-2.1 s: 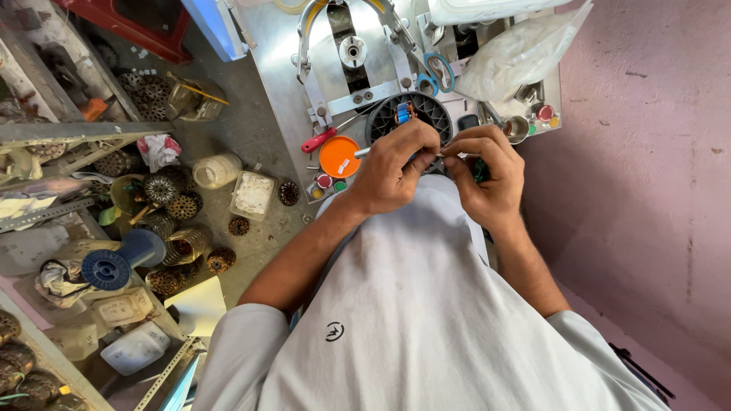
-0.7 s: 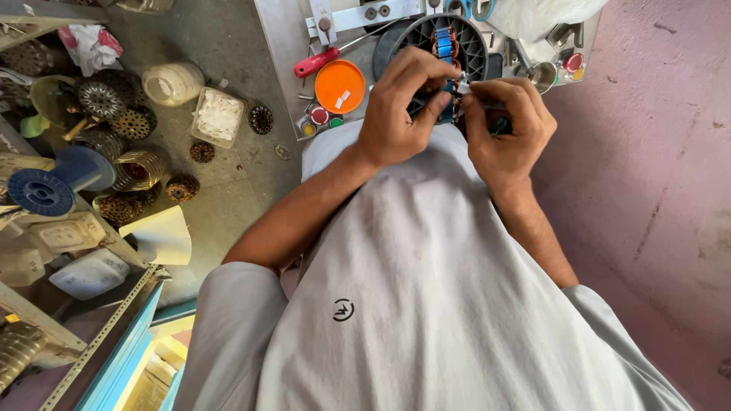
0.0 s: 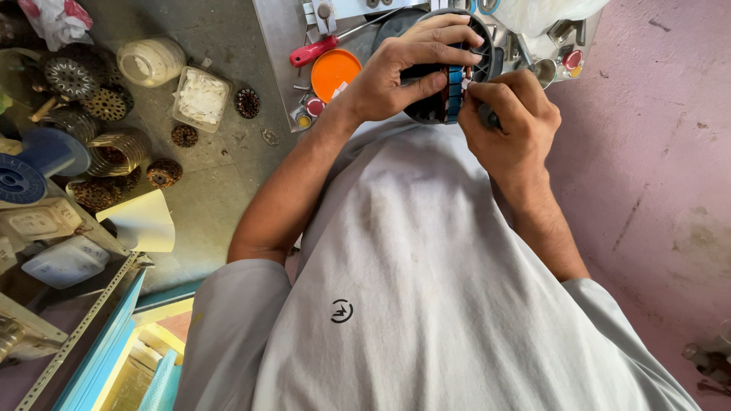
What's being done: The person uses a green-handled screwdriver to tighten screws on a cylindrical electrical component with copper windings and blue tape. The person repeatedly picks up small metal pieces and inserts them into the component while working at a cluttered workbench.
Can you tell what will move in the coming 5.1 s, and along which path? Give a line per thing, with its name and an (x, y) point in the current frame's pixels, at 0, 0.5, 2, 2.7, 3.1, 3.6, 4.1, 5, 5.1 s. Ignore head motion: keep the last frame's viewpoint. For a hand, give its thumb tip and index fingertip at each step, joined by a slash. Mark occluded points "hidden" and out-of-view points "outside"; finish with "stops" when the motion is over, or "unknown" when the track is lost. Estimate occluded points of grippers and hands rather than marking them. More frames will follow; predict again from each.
blue stator with copper windings: (455, 82) (458, 88) (453, 82) (456, 91) (454, 102) (450, 102) (451, 99) (455, 89) (457, 91)
green-handled screwdriver: (493, 118) (524, 68) (513, 57) (518, 65) (516, 69) (505, 73) (501, 97) (516, 60) (518, 62)
left hand: (451, 85)/(472, 62) (455, 86)/(480, 59) (448, 105)/(468, 53) (450, 114)/(470, 58) stops
right hand: (467, 89)/(472, 86) (476, 96)/(480, 80) (466, 88)/(473, 67) (469, 92)/(477, 74) (469, 102)/(478, 92) (465, 105)/(475, 91) (465, 99)/(471, 86) (466, 90)/(479, 75) (466, 89)/(481, 74)

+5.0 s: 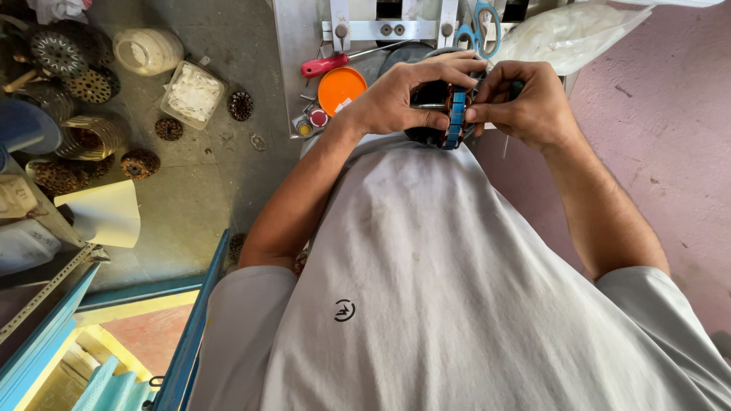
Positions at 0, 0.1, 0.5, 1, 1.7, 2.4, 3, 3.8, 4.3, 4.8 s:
blue stator with copper windings: (457, 112) (457, 113) (457, 111) (466, 95) (476, 93) (491, 99) (487, 103) (502, 96) (530, 101) (533, 95)
green-handled screwdriver: (515, 91) (517, 93) (515, 98) (539, 103) (529, 133) (557, 120) (508, 118) (557, 81) (583, 62) (538, 126)
small white insert piece: hidden hidden hidden hidden hidden hidden hidden hidden (558, 52) (501, 108)
left hand: (449, 135)/(473, 87) (450, 135)/(474, 88) (451, 130)/(473, 88) (458, 128)/(480, 51) (449, 116)/(472, 61) (459, 110)/(480, 85) (460, 111)/(479, 88) (462, 76)/(478, 40) (521, 90)/(530, 58) (492, 106)/(502, 98)
right hand: (468, 113)/(481, 101) (468, 112)/(483, 100) (468, 112)/(482, 100) (539, 100)/(570, 70) (500, 123)/(576, 129) (521, 104)/(586, 107) (492, 114)/(541, 110) (531, 58)/(532, 51) (567, 46)/(570, 39) (504, 113)/(517, 103)

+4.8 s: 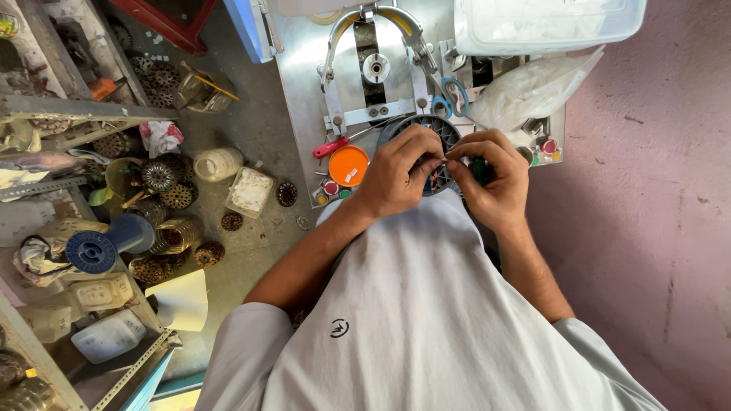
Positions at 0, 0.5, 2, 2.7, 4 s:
blue stator with copper windings: (425, 156) (425, 156) (413, 149) (410, 149) (401, 162)
green-handled screwdriver: (480, 169) (470, 177) (466, 181) (451, 181) (470, 154)
left hand: (435, 160)/(437, 152) (434, 169)/(434, 154) (423, 166)/(438, 136) (424, 163)/(438, 143) (414, 176)/(428, 146)
right hand: (451, 163)/(455, 154) (447, 166)/(454, 158) (440, 163)/(445, 157) (434, 166)/(438, 161) (435, 167)/(444, 156)

